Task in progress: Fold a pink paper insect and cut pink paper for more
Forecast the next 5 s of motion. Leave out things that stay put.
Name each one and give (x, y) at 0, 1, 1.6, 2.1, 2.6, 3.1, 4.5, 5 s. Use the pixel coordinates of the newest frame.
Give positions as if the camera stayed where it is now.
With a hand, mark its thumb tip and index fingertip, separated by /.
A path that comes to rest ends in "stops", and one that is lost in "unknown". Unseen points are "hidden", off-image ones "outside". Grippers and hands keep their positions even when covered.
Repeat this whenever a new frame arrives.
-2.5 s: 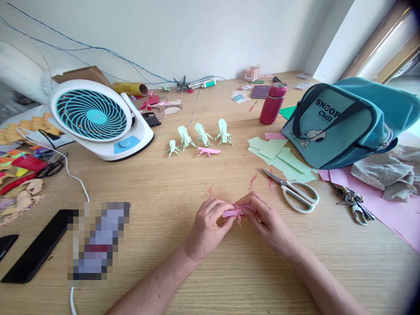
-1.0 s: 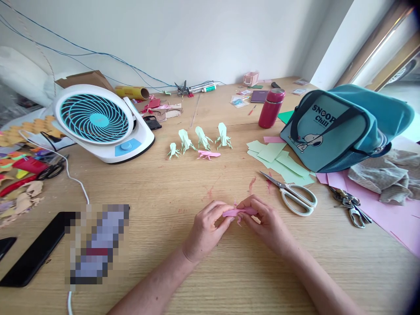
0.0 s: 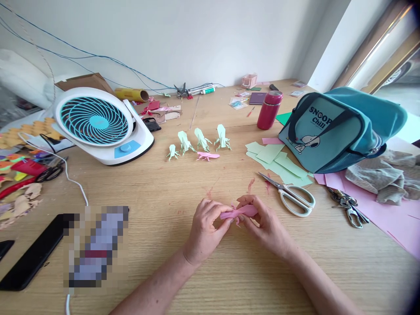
pink folded paper wing piece: (247, 210) (238, 200) (239, 199) (245, 209) (243, 212) (243, 216) (245, 209) (240, 211)
left hand: (231, 215)/(235, 213) (228, 216)/(223, 207) (226, 212)/(225, 211) (223, 212)/(228, 212) (227, 215)/(227, 213) (232, 218)/(230, 213) (230, 216)/(229, 210) (234, 219)/(228, 212)
right hand: (240, 215)/(238, 208) (251, 199)/(252, 191) (241, 205)/(242, 192) (241, 210)/(240, 198) (238, 213)/(237, 213) (233, 216)/(232, 215) (248, 205)/(245, 208) (243, 207)/(240, 209)

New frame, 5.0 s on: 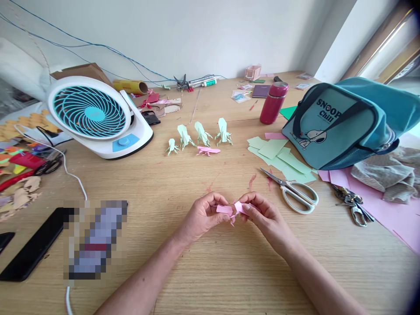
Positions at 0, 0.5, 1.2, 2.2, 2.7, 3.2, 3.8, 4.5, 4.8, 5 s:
right hand: (243, 204)/(240, 205) (241, 205)/(238, 207) (239, 210)/(236, 209) (238, 215)/(231, 205) (238, 212)/(237, 209) (236, 213)/(233, 208) (240, 211)/(233, 205) (242, 206)/(237, 202) stops

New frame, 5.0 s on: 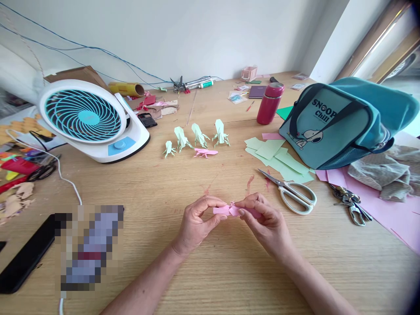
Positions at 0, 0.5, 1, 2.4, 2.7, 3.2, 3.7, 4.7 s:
pink folded paper wing piece: (238, 211) (237, 212) (240, 214) (243, 215) (243, 215) (238, 216) (237, 218) (245, 216)
left hand: (227, 215)/(226, 211) (228, 216)/(226, 210) (228, 217)/(227, 210) (225, 217)/(235, 208) (228, 220)/(234, 212) (229, 220)/(232, 210) (226, 220)/(235, 213) (226, 220)/(229, 214)
right hand: (240, 210)/(234, 206) (240, 210)/(233, 205) (235, 217)/(229, 208) (238, 217)/(233, 216) (238, 217)/(235, 217) (237, 220)/(229, 215) (239, 222)/(228, 215) (243, 219)/(238, 219)

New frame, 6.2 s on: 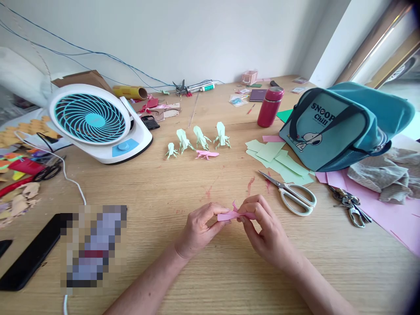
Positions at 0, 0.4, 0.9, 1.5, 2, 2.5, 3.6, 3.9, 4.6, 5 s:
left hand: (227, 220)/(230, 214) (226, 220)/(231, 216) (224, 221)/(234, 214) (226, 217)/(232, 213) (226, 218)/(235, 209) (227, 216)/(233, 208) (237, 230)/(235, 216) (233, 226)/(234, 221) (228, 225)/(235, 215) (226, 220)/(231, 215)
right hand: (246, 218)/(238, 217) (244, 216)/(240, 209) (241, 218)/(237, 213) (242, 216)/(238, 215) (243, 214)/(232, 203) (241, 214)/(230, 203) (242, 214)/(235, 214) (242, 216)/(231, 214) (240, 214)/(238, 215) (236, 220)/(234, 220)

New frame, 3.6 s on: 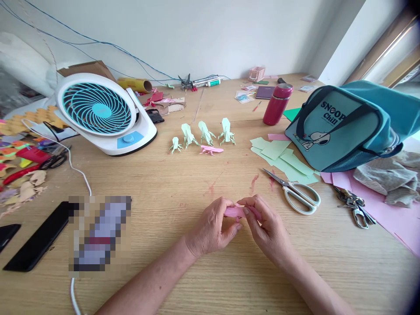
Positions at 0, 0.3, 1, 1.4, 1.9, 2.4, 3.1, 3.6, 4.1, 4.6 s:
left hand: (240, 224)/(238, 210) (236, 220)/(238, 216) (232, 219)/(239, 210) (230, 214)/(235, 210) (230, 211)/(235, 209) (229, 211)/(234, 212) (231, 213)/(237, 206) (231, 211)/(239, 206) (233, 212)/(236, 210) (234, 215)/(241, 212)
right hand: (246, 209)/(239, 208) (246, 211)/(235, 209) (244, 209)/(242, 210) (240, 215)/(238, 215) (239, 217)/(237, 213) (238, 219)/(234, 214) (243, 208)/(242, 210) (239, 210)/(238, 209) (243, 207)/(242, 209) (243, 208)/(241, 209)

